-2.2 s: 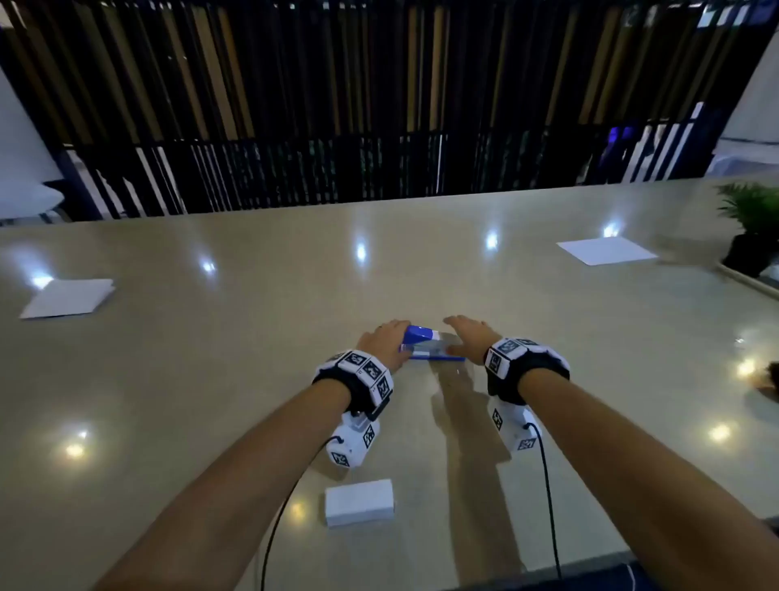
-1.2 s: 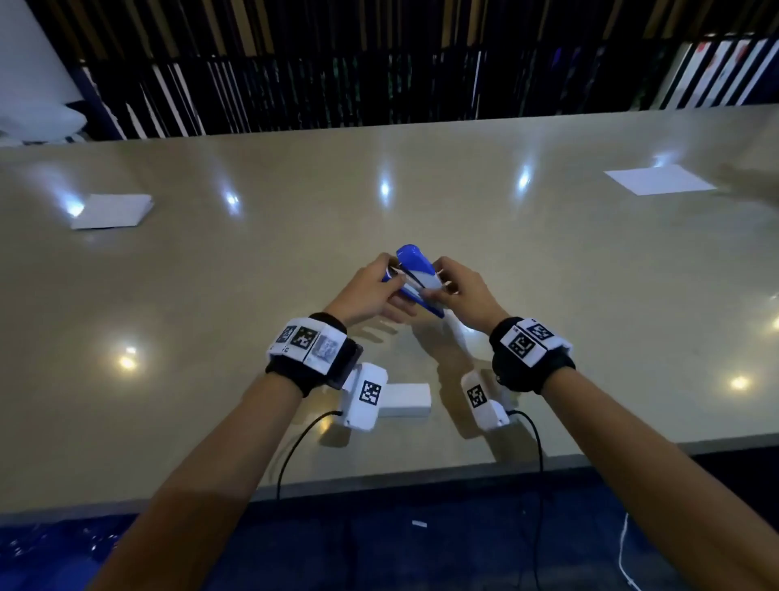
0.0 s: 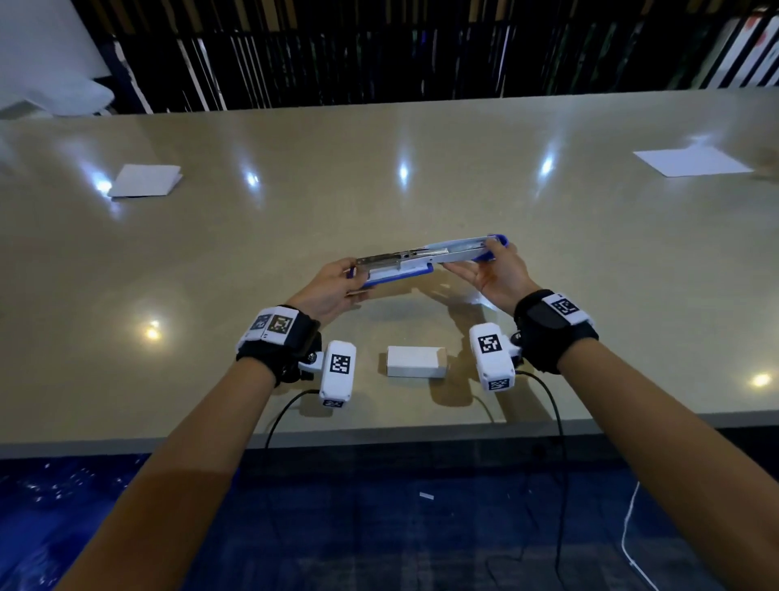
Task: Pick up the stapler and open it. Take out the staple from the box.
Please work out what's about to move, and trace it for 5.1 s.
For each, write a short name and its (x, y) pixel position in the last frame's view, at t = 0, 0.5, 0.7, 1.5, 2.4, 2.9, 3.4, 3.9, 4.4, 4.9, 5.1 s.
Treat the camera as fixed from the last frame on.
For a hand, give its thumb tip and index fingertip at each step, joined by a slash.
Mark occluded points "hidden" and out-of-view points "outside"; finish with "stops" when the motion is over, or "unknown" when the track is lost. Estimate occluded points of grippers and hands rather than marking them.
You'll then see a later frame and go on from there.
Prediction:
blue and white stapler: (424, 258) (409, 276) (391, 285) (375, 302) (397, 281) (400, 279) (399, 291) stops
small white staple box: (416, 362) (416, 362) (416, 362) (416, 362) (416, 362) (416, 362) (419, 362) (432, 282) (435, 268) (427, 264) (422, 260)
left hand: (368, 275)/(374, 268) (373, 328)/(387, 285) (372, 340)/(387, 275) (381, 348)/(386, 293) (394, 300)/(401, 278) (400, 300)/(408, 282) (425, 367)/(424, 333) (441, 300)/(424, 285) (454, 272)/(444, 257) (435, 270)/(434, 255) (434, 263)/(426, 250)
right hand: (483, 241)/(482, 239) (451, 230)/(461, 223) (424, 234)/(424, 224) (370, 274)/(358, 254) (407, 213)/(405, 211) (425, 249)/(416, 236) (434, 253)/(426, 240) (443, 248)/(429, 263) (446, 276)/(445, 256) (443, 263)/(448, 249) (441, 256)/(447, 260)

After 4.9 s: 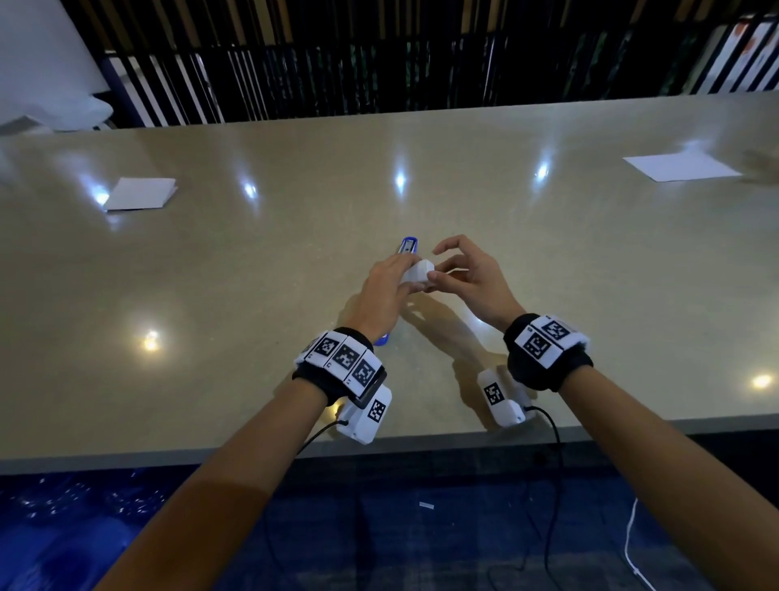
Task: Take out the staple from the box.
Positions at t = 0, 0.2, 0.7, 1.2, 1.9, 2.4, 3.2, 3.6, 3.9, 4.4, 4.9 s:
small white staple box: (416, 273) (411, 268) (397, 262) (388, 262) (390, 258) (391, 260) (390, 260) (389, 265) (387, 254) (394, 250) (385, 254)
left hand: (424, 279)/(423, 264) (423, 272)/(415, 259) (412, 264)/(396, 262) (400, 268)/(391, 258) (398, 261)/(392, 248) (404, 269)/(400, 242) (394, 274)/(388, 251) (400, 282)/(390, 252) (403, 261)/(395, 243) (406, 263)/(399, 249) (394, 262)/(397, 249)
right hand: (431, 272)/(436, 257) (429, 265)/(436, 268) (424, 257)/(418, 264) (409, 255)/(399, 247) (412, 247)/(417, 259) (417, 241)/(414, 241) (408, 254)/(408, 259) (400, 274)/(402, 258) (409, 270)/(401, 250) (407, 274)/(400, 266) (414, 265)/(412, 264)

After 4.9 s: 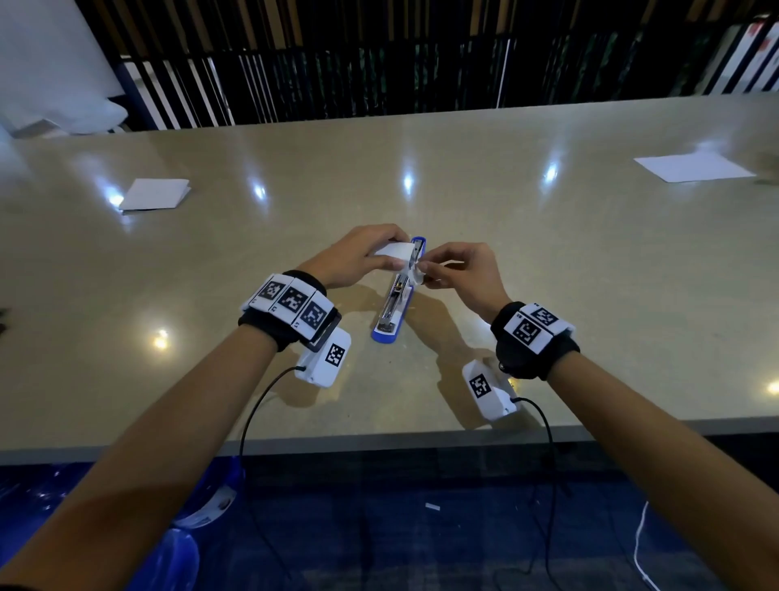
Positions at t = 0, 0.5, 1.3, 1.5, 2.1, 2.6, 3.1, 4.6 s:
small white staple box: (394, 253) (400, 254) (403, 253) (390, 253) (392, 267) (395, 283) (409, 265) (394, 271)
left hand: (404, 261)/(407, 248) (408, 264)/(410, 248) (416, 259)/(414, 246) (404, 256)/(401, 246) (408, 271)/(403, 258) (410, 283)/(408, 266) (419, 278)/(425, 253) (410, 284)/(409, 268)

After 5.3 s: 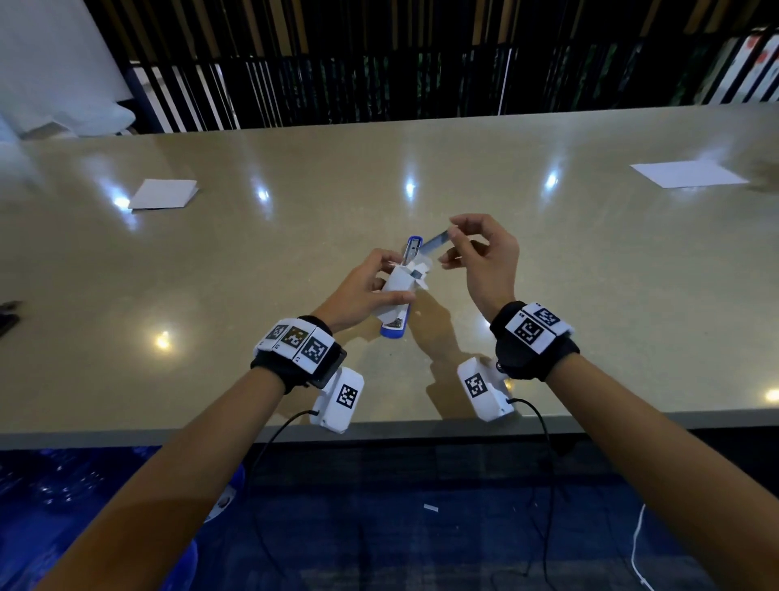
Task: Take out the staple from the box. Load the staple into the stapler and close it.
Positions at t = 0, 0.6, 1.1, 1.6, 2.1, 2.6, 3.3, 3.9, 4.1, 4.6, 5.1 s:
small white staple box: (398, 288) (380, 281) (384, 273) (383, 275) (385, 278) (387, 275) (384, 276) (390, 286) (383, 287) (349, 297) (280, 312)
silver strip of staples: (433, 242) (433, 250) (419, 244) (411, 246) (403, 254) (413, 252) (416, 251) (417, 254) (430, 252) (433, 263) (420, 277)
left hand: (413, 295)/(403, 263) (396, 267)/(396, 253) (410, 260)/(402, 254) (417, 271)/(402, 252) (420, 268)/(408, 257) (411, 264)/(406, 254) (404, 260)/(399, 252) (408, 275)/(401, 266) (409, 276)/(395, 273) (351, 314)/(347, 287) (361, 276)/(354, 273)
right hand: (454, 229)/(453, 224) (454, 247)/(451, 239) (441, 239)/(446, 226) (433, 236)/(438, 220) (425, 239)/(439, 221) (436, 241)/(452, 223) (442, 241)/(456, 223) (442, 246)/(457, 228) (454, 248)/(462, 233) (454, 256)/(448, 254) (438, 267)/(431, 265)

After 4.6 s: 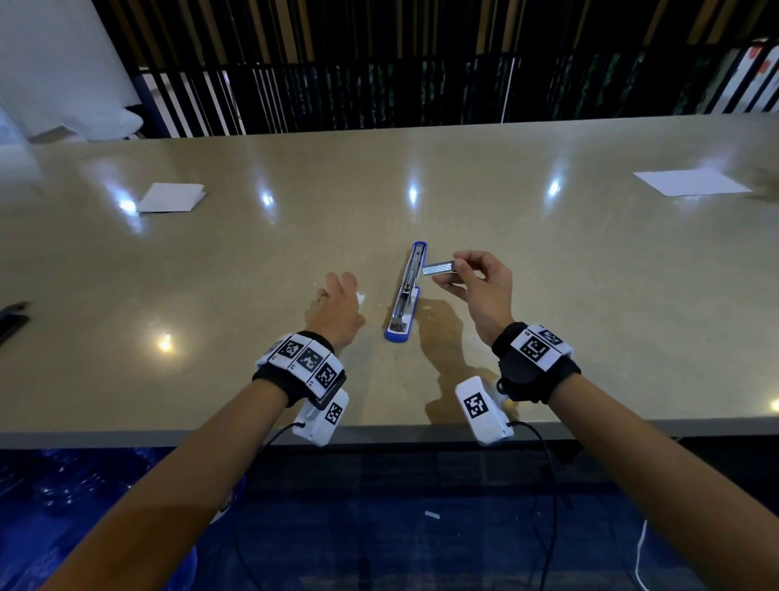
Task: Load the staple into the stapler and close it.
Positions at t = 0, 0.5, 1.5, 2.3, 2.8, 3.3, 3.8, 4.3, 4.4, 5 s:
small white staple box: (359, 300) (308, 315) stops
silver strip of staples: (438, 268) (425, 281) (405, 272) (396, 297) (378, 308) (377, 309) (378, 311) hidden hidden hidden
left hand: (357, 317)/(352, 291) (367, 280)/(359, 277) (391, 276)/(395, 291) (407, 331)/(382, 314) (373, 330)/(366, 317) stops
right hand: (459, 261)/(454, 258) (443, 272)/(437, 270) (415, 276)/(404, 259) (408, 302)/(405, 294) (389, 305)/(385, 298) (389, 311)/(386, 302) (390, 311)/(385, 302) (441, 296)/(438, 283) (459, 295)/(457, 281) (407, 279)/(397, 254)

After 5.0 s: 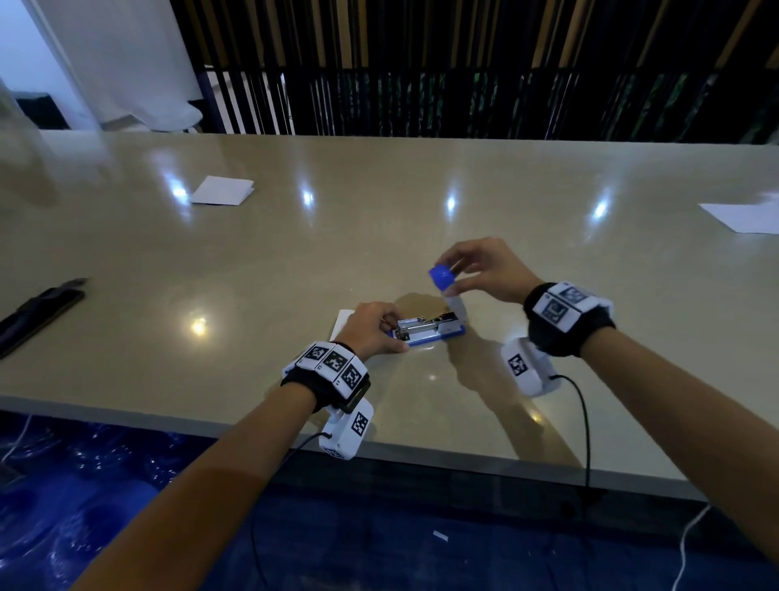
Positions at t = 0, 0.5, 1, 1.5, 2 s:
blue and white stapler: (441, 322) (419, 327) (436, 324) (544, 294) (544, 290)
right hand: (448, 297)/(441, 270) (414, 330)/(404, 318) (443, 323)/(431, 303) (547, 285)/(551, 271) (550, 280)/(556, 282)

